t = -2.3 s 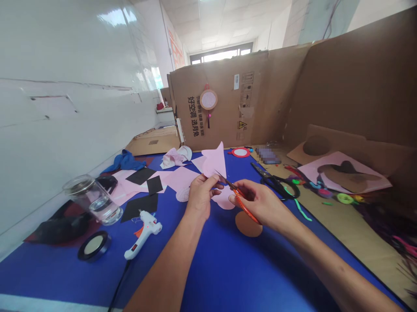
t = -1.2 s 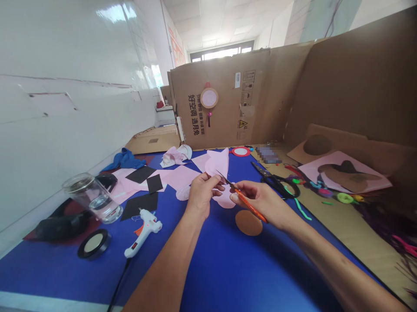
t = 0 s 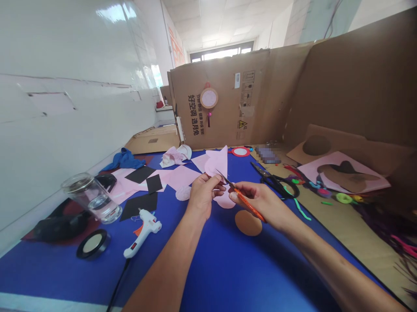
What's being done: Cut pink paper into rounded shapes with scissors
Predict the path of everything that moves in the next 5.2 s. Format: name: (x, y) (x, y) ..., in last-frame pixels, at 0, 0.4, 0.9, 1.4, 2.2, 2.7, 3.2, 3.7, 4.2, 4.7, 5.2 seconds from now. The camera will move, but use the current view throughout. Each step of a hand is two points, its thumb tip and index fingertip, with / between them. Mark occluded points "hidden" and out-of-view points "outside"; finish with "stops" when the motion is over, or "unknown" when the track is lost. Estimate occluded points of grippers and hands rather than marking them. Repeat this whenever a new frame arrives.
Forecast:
orange-handled scissors: (240, 196) (237, 196) (237, 197) (237, 199) (260, 177) (262, 177) (256, 184) (257, 183) (255, 186) (253, 187) (251, 196)
pink paper with rounded edges: (218, 166) (217, 165) (214, 162) (210, 160) (232, 168) (232, 167) (229, 178) (229, 179) (228, 185) (224, 188) (205, 179)
left hand: (223, 176)/(221, 180) (222, 175)/(219, 179) (223, 175)/(219, 177) (215, 170)/(211, 172) (238, 180)/(235, 180) (229, 174)/(224, 174) (222, 173)/(216, 170) (224, 173)/(215, 163) (231, 186)/(227, 185) (234, 191)/(230, 186) (212, 175)/(207, 168)
right hand: (227, 197)/(231, 199) (228, 198)/(229, 198) (230, 195)/(232, 199) (233, 200)/(231, 191) (245, 178)/(250, 172) (246, 179)/(252, 169) (242, 186)/(246, 174) (244, 190)/(245, 178) (243, 193)/(243, 181) (240, 191)/(241, 181) (236, 190)/(233, 201)

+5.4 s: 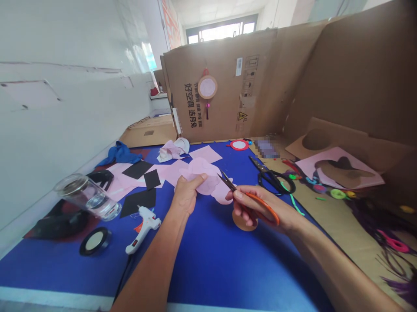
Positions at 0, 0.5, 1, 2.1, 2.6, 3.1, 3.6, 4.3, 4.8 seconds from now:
right hand: (233, 193)/(231, 204) (231, 194)/(230, 204) (230, 195)/(233, 206) (228, 195)/(236, 206) (227, 196)/(236, 205) (223, 197)/(234, 204) (222, 198)/(235, 204) (224, 195)/(232, 204) (224, 194)/(232, 203)

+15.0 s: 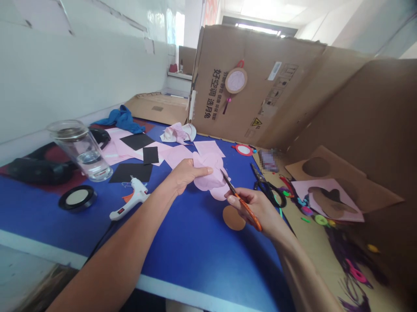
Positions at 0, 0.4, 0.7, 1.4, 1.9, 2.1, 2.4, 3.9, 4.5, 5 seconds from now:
orange-handled scissors: (242, 201) (243, 200) (247, 196) (251, 192) (241, 194) (243, 194) (246, 193) (244, 195) stops
pink paper with rounded edges: (208, 172) (211, 173) (216, 172) (224, 162) (214, 166) stops
left hand: (215, 171)/(212, 167) (216, 169)/(214, 167) (216, 167)/(214, 168) (227, 170)/(222, 170) (221, 165)/(214, 158) (221, 165)/(213, 154) (221, 165)/(213, 154) (220, 164)/(210, 152) stops
right hand: (224, 200)/(228, 204) (226, 195)/(228, 201) (231, 189)/(235, 199) (239, 179)/(236, 191) (229, 184)/(232, 198) (232, 182)/(233, 197) (235, 181)/(234, 197) (231, 184)/(231, 198) (227, 186)/(227, 198) (226, 189)/(227, 197)

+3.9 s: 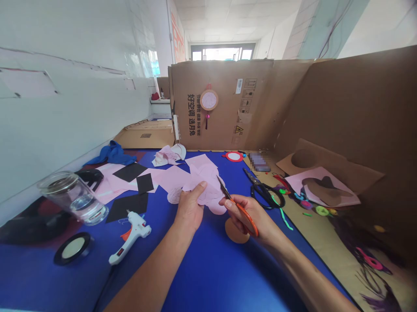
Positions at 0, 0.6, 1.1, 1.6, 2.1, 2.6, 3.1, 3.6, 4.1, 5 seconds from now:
right hand: (222, 200)/(228, 212) (219, 203)/(224, 213) (219, 205)/(224, 213) (217, 207)/(223, 213) (217, 211)/(224, 215) stops

